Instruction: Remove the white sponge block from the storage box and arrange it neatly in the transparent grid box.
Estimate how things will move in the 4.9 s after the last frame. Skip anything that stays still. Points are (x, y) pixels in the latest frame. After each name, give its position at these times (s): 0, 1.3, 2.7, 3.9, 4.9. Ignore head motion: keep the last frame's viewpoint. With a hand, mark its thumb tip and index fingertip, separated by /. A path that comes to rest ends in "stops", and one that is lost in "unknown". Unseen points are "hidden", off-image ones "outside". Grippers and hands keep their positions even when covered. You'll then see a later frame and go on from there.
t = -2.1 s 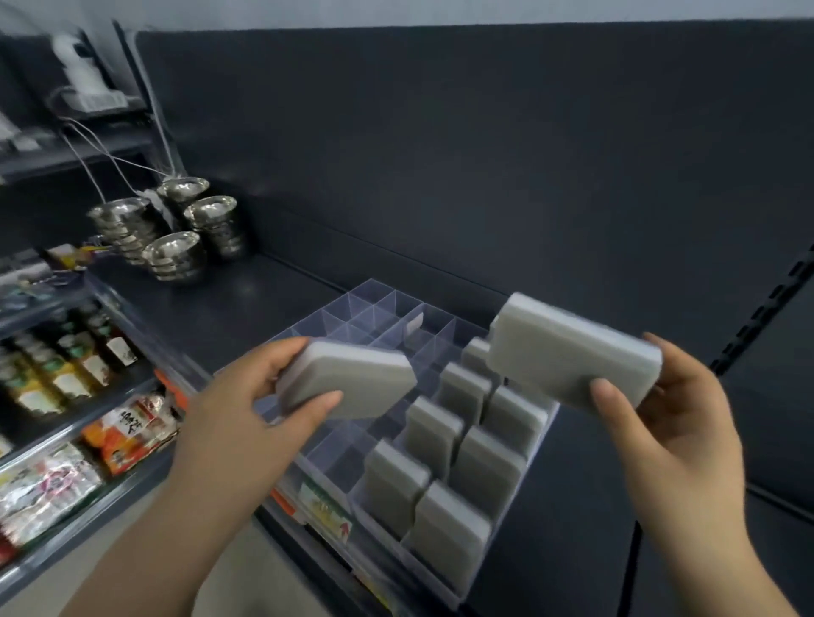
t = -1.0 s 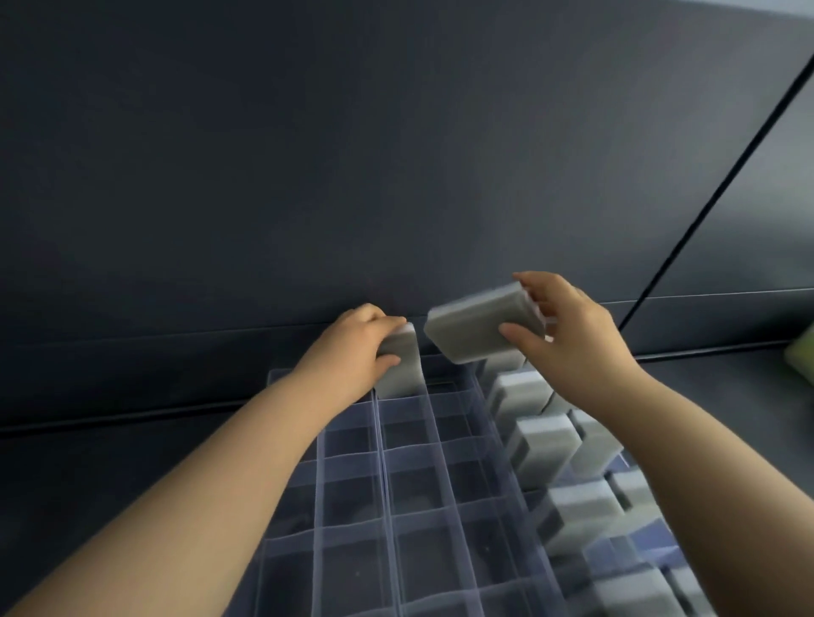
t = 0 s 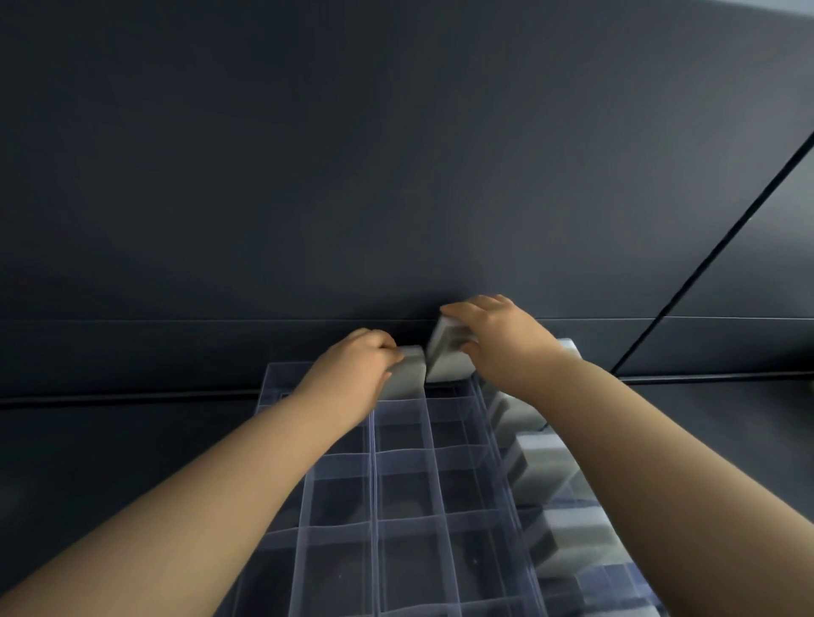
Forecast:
white-grey sponge block: (449, 350) (453, 369) stops
left hand: (386, 365)/(403, 346) (416, 374)/(428, 320) outside outside outside
right hand: (464, 333)/(439, 295) (521, 329)/(526, 263) outside outside outside

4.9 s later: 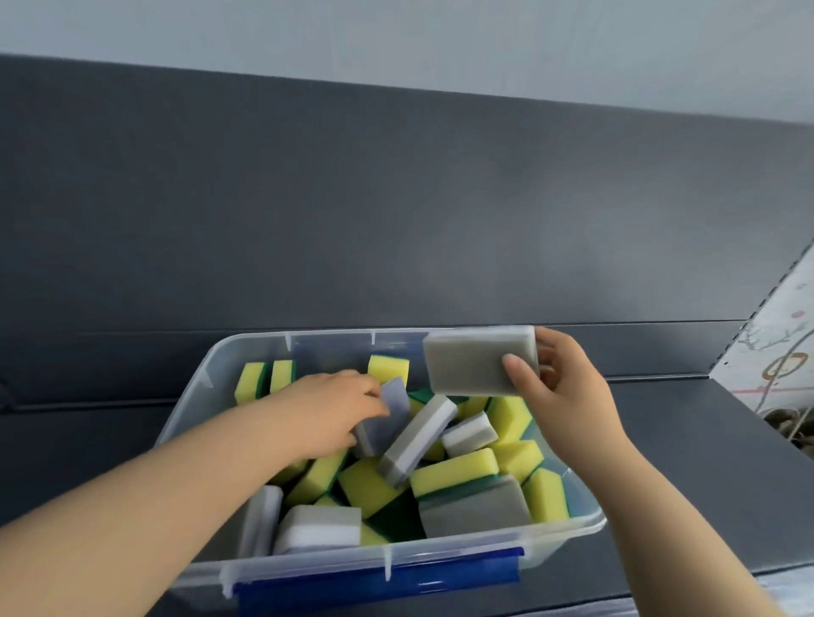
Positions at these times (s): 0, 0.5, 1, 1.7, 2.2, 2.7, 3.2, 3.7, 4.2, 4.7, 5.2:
white-grey sponge block: (481, 361) (508, 383) (505, 401) (445, 394) (467, 387) (463, 412) (398, 409) outside hidden outside outside
white-grey sponge block: (385, 416) (390, 407) (397, 373) (348, 445) (365, 358) (376, 388) (200, 386) hidden hidden hidden outside
left hand: (358, 425)/(397, 400) (378, 417)/(385, 403) (368, 394)/(390, 370) (371, 442)/(390, 397) (356, 327)/(359, 317) (366, 367)/(374, 324) (203, 412)/(175, 318) unknown
right hand: (506, 357)/(519, 331) (535, 387)/(550, 355) (531, 407)/(542, 370) (462, 392)/(474, 353) (485, 385)/(498, 340) (473, 400)/(474, 358) (421, 416)/(440, 376) outside unknown

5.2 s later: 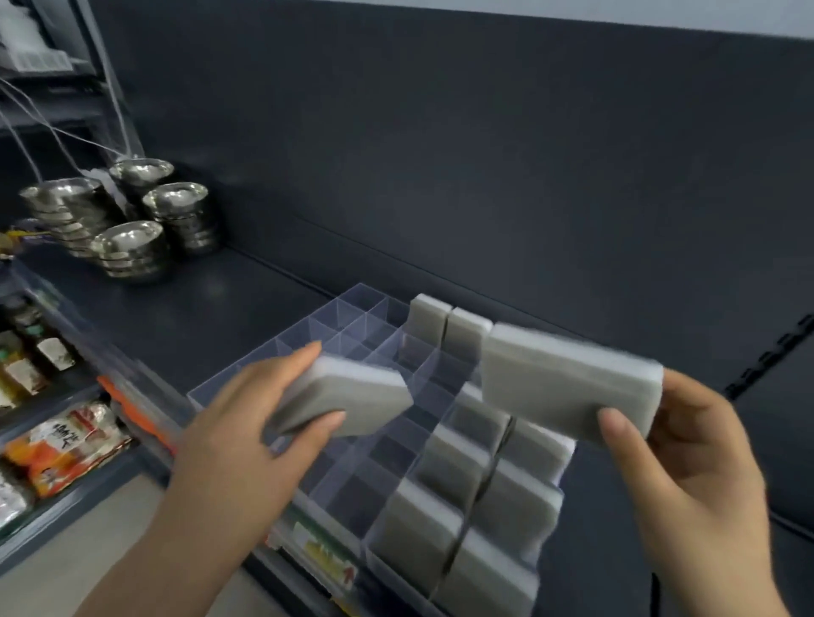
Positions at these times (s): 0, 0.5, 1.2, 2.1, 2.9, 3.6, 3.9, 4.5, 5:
white-grey sponge block: (571, 383) (431, 294) (431, 335) (434, 347) (440, 356) (442, 354) (442, 358) stops
white-grey sponge block: (341, 397) (337, 306) (288, 301) (277, 300) (358, 301) (408, 335) (415, 346) (410, 337) (410, 337)
left hand: (345, 426)/(334, 344) (321, 318)/(339, 270) (269, 319)/(286, 270) (254, 315)/(279, 272) (347, 301)/(368, 256) (410, 325)/(438, 294) (414, 343)/(439, 316) (407, 315)/(432, 291) (455, 365)/(482, 338)
right hand: (608, 423)/(638, 369) (459, 314)/(463, 262) (453, 328)/(453, 296) (443, 339)/(455, 317) (462, 356)/(453, 329) (465, 357)/(452, 339) (461, 355)/(451, 338) (446, 325)/(459, 301) (506, 385)/(536, 345)

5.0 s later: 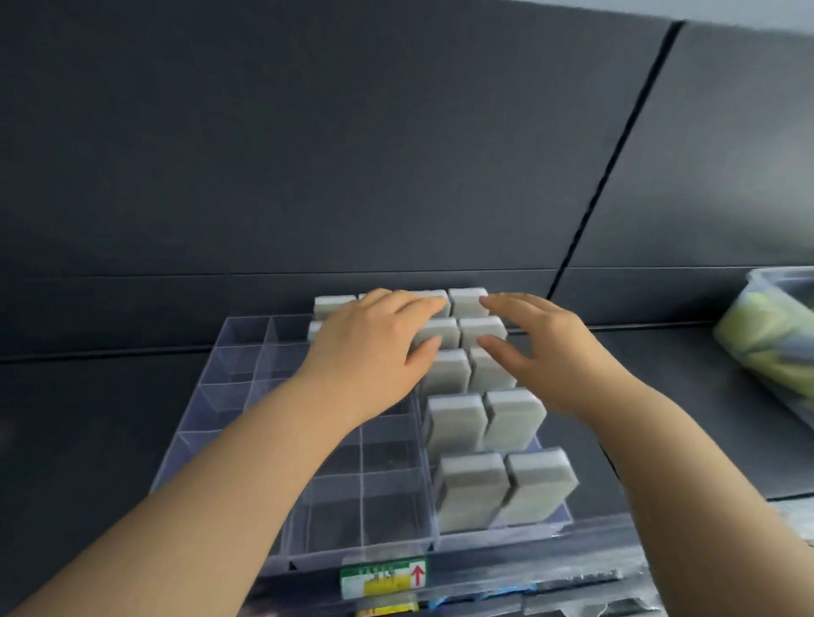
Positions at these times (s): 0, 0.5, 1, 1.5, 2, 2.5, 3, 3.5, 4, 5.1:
left hand: (432, 342)/(436, 307) outside outside outside outside outside outside outside outside outside
right hand: (478, 334)/(476, 293) outside outside outside outside outside outside outside outside outside

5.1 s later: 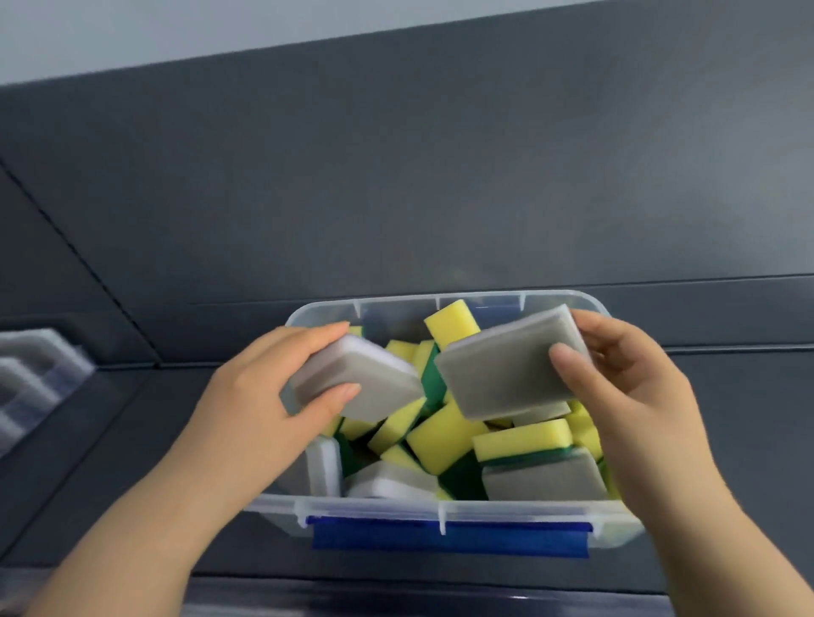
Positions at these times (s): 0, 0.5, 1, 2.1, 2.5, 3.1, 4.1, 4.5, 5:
white-grey sponge block: (514, 364) outside outside outside outside outside outside outside outside
white-grey sponge block: (357, 379) outside outside outside outside outside outside outside outside
left hand: (368, 390)/(355, 326) outside outside outside outside outside outside outside outside
right hand: (551, 351)/(558, 317) outside outside outside outside outside outside outside outside

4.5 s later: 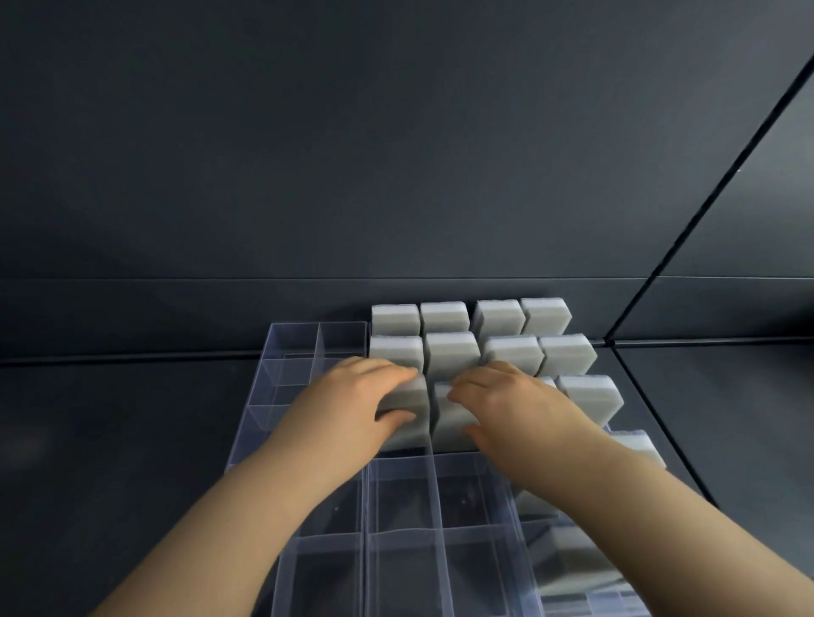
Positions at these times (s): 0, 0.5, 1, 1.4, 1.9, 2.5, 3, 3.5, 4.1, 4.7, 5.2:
left hand: (414, 407)/(421, 356) (425, 409)/(428, 360) (454, 380)/(444, 344) (501, 512)/(474, 449) outside outside outside outside outside outside outside
right hand: (466, 410)/(441, 389) (458, 409)/(438, 383) (549, 372)/(535, 337) (677, 456)/(655, 406) outside outside outside outside outside outside outside

